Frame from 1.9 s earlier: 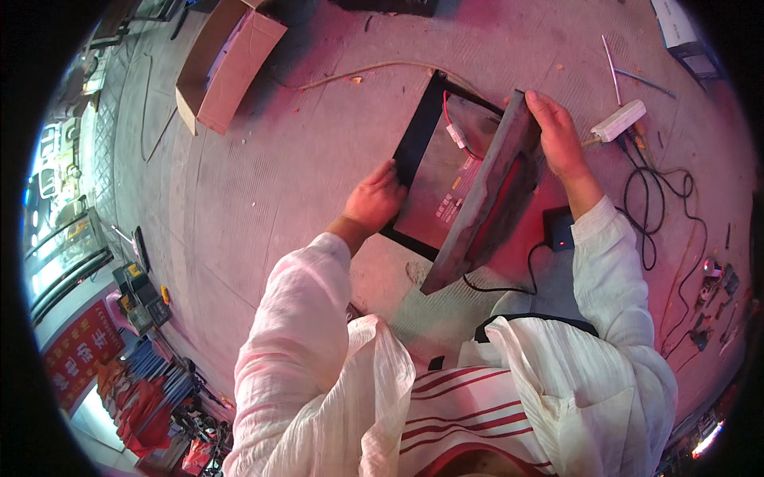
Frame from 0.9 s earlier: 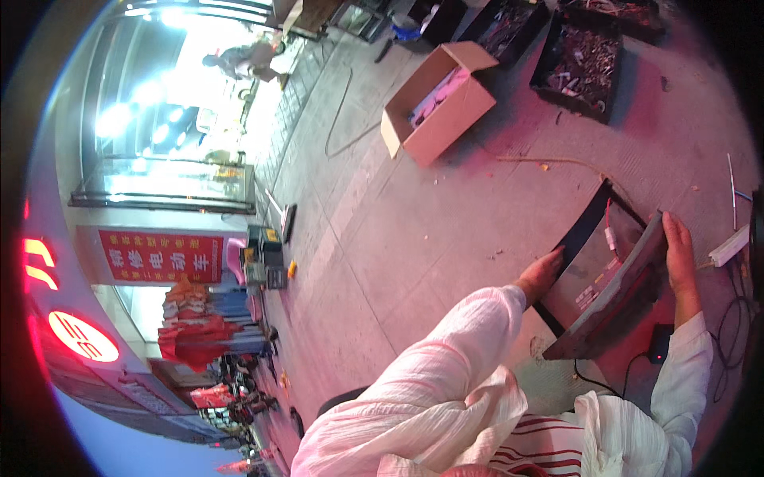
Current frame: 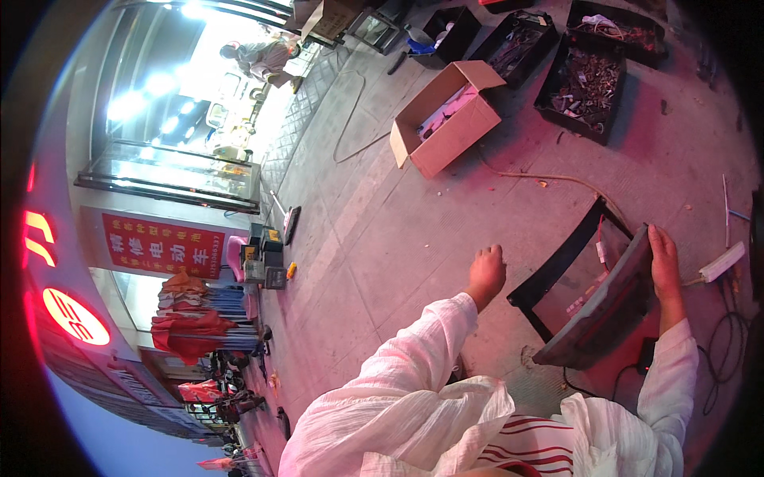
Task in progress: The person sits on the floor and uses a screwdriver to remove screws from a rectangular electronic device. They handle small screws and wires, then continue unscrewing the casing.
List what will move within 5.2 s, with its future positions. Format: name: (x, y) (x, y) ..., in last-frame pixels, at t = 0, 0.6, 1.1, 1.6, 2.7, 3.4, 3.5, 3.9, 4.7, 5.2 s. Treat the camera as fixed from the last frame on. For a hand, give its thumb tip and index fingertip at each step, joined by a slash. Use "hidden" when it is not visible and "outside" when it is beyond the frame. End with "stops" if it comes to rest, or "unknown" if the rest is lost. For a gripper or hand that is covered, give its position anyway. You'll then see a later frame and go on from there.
gray plastic battery case lid with handle: (600, 301) (601, 304) (604, 303) (610, 300) (578, 279) (582, 277) (582, 275) (582, 276) (590, 282) (590, 281)
left hand: (507, 260)/(503, 253) (539, 294)/(548, 284) (543, 296)/(545, 290) (492, 273)/(488, 274) (518, 291)/(513, 281) (511, 288)/(513, 282) (508, 287)/(510, 283) (506, 288)/(512, 288) (529, 304)/(530, 301) (529, 287)/(527, 285)
right hand: (655, 229)/(645, 230) (654, 228)/(645, 232) (658, 228)/(648, 230) (662, 231)/(656, 224) (636, 238)/(646, 231) (656, 250)/(652, 248) (656, 250)/(651, 246) (663, 245)/(655, 244) (670, 245)/(665, 245) (663, 263)/(668, 255)

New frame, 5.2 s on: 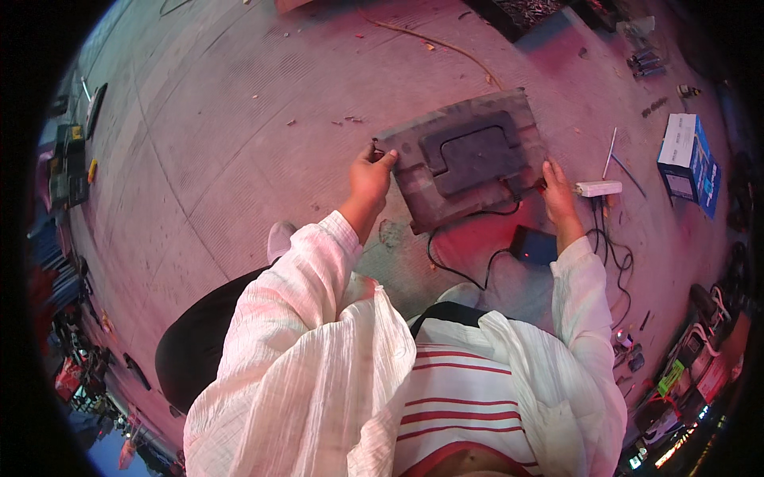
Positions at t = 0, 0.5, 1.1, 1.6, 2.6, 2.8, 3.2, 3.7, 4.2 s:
gray plastic battery case lid with handle: (466, 157) (462, 157) (462, 157) (463, 146) (471, 143) (473, 141) (465, 142) (465, 145) (467, 153)
left hand: (394, 151)/(390, 150) (407, 188)/(401, 197) (405, 184)/(400, 194) (399, 153)/(390, 162) (389, 192)/(385, 195) (391, 192)/(387, 195) (389, 156)/(368, 156) (395, 116)/(389, 118) (392, 128)/(386, 125)
right hand: (547, 163)/(546, 158) (541, 162)/(541, 164) (544, 164)/(546, 162) (540, 171)/(536, 173) (527, 181)/(532, 174) (524, 180)/(528, 176) (529, 180)/(531, 178) (534, 183)/(533, 178) (543, 186)/(540, 191)

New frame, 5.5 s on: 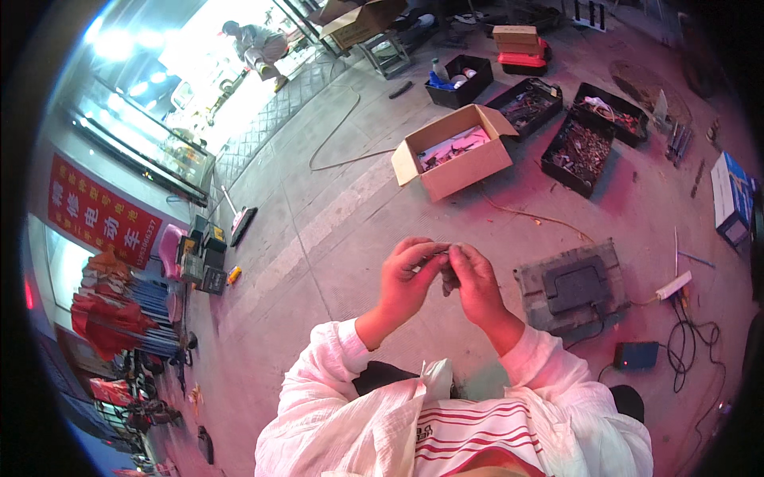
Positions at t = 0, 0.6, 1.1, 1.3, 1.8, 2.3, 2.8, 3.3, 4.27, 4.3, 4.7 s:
small metal screw: (449, 247) (492, 252) (559, 235) (550, 231) (533, 237) (488, 275) (483, 266) (484, 266) (542, 245) (540, 252) (519, 272)
left hand: (441, 261)/(443, 249) (439, 216)/(444, 190) (307, 207)/(302, 185) (299, 225)/(291, 204) (302, 242)/(276, 218) (477, 291)/(484, 274) (477, 270)/(478, 268) (475, 261)/(484, 266) (450, 246)/(458, 251) (453, 248)/(461, 252) (518, 287)/(517, 283)
right hand: (457, 252)/(448, 265) (501, 246)/(507, 254) (567, 229)/(565, 233) (559, 226)/(562, 234) (543, 241)/(541, 235) (497, 270)/(490, 270) (499, 275)/(498, 266) (494, 273)/(495, 263) (546, 243)/(545, 239) (545, 246)/(544, 242) (526, 274)/(528, 271)

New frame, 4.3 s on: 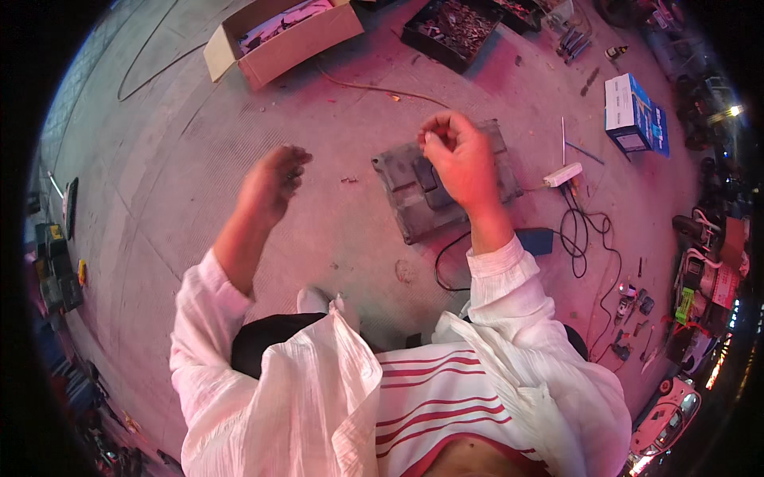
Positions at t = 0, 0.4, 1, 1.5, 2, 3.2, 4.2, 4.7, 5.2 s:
small metal screw: (421, 142) (380, 162) hidden hidden hidden hidden hidden hidden hidden
left hand: (287, 150)/(299, 153) (381, 182)/(377, 175) (378, 173)/(382, 173) (368, 179)/(372, 179) (359, 183)/(358, 181) (373, 174)/(379, 170) (357, 180)/(355, 171) (296, 215)/(289, 212) (265, 183)/(270, 170)
right hand: (429, 133)/(426, 128) (392, 166)/(394, 162) (380, 166)/(380, 165) (364, 180)/(367, 178) (362, 178)/(364, 176) (394, 177)/(383, 165) (400, 166)/(389, 154) (399, 159)/(395, 148) (450, 221)/(438, 198)

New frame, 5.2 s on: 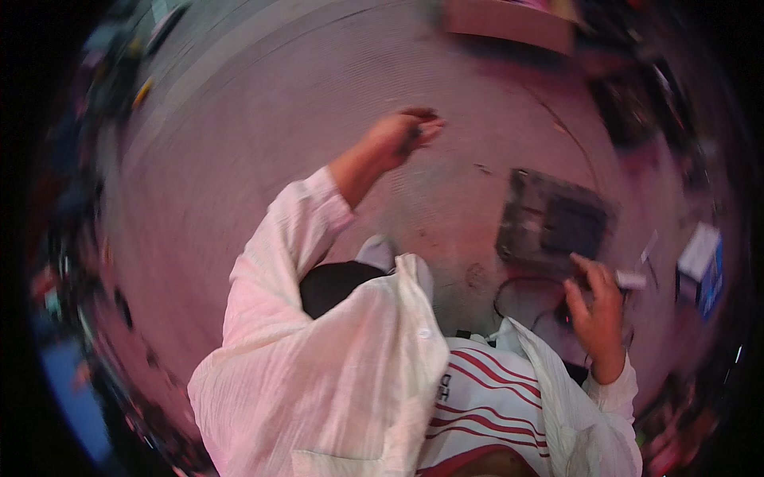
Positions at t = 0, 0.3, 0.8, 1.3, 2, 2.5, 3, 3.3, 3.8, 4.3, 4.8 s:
yellow and black screwdriver: hidden hidden hidden hidden (278, 448) (278, 448) (278, 448) (278, 448) (278, 448) (275, 446) (221, 454)
left hand: (423, 121)/(431, 113) (468, 153)/(475, 146) (387, 229)/(388, 224) (127, 468)/(134, 467) unknown
right hand: (575, 283)/(579, 260) (582, 331)/(589, 318) (458, 377)/(462, 367) (561, 442)/(562, 430) (268, 405)/(287, 380) (151, 390)/(157, 378) (124, 380)/(127, 376) (145, 417)/(147, 413) (236, 447)/(237, 445) (271, 442)/(273, 441) (218, 450)/(222, 448)

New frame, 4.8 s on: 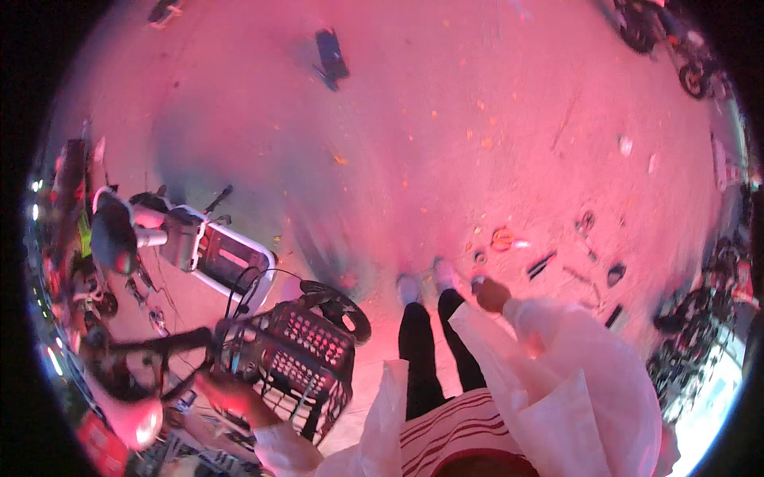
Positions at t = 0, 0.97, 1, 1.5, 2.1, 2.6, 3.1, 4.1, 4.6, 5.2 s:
yellow and black screwdriver: (477, 284) hidden hidden hidden hidden (218, 454) (266, 463) (275, 456) (275, 455) (271, 450)
left hand: (209, 372)/(202, 368) outside outside outside outside outside outside (285, 440)/(289, 437) stops

